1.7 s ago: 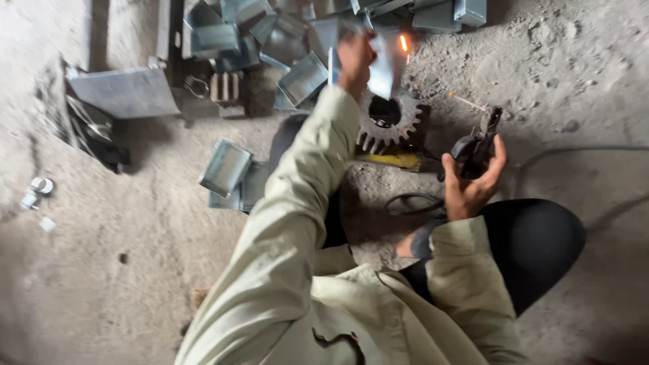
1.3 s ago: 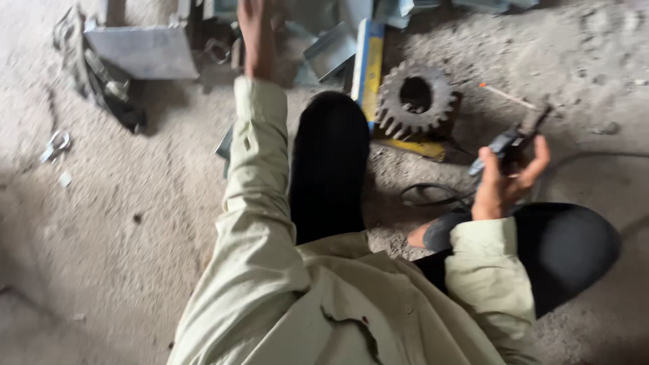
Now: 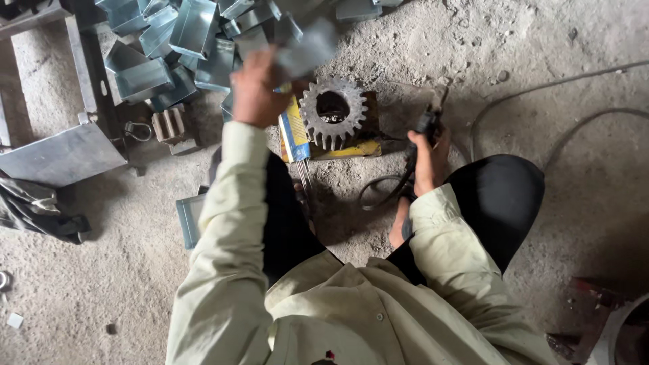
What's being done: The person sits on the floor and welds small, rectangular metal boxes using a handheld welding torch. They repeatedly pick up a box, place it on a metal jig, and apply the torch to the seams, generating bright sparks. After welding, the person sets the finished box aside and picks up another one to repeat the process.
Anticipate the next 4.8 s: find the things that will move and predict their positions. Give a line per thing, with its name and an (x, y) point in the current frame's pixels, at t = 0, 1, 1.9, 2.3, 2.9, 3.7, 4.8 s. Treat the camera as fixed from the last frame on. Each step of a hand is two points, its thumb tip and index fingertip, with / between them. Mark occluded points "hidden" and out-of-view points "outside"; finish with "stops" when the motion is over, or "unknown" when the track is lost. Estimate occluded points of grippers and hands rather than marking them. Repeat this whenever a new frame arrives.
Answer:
welding electrode holder: (428, 127) (407, 117) (417, 109) (415, 111) (402, 115) (406, 117) (412, 112)
small rectangular metal box: (306, 52) (343, 101) (343, 101) (329, 54) (335, 83) (338, 89) (336, 96)
left hand: (295, 86)/(275, 53) (288, 57)/(280, 37) (325, 74)/(312, 51) (336, 70)/(324, 63) (334, 81)/(332, 87) (320, 81)/(317, 89) (342, 93)/(340, 89)
right hand: (415, 134)/(431, 125) (387, 140)/(418, 109) (391, 131)/(431, 103) (389, 133)/(429, 104) (383, 137)/(414, 104) (387, 140)/(416, 104) (388, 134)/(424, 103)

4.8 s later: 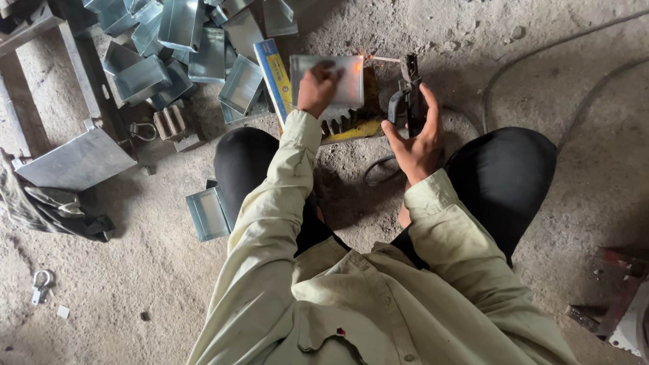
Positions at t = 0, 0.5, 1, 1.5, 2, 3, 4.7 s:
small rectangular metal box: (329, 81) (338, 75) (337, 86) (328, 92) (328, 92) (331, 64) (330, 67)
left hand: (337, 75)/(334, 69) (332, 73)/(331, 66) (319, 59)/(323, 46) (279, 42)/(277, 33) (280, 39)/(280, 33) (329, 60)/(329, 59) (305, 61)/(315, 68)

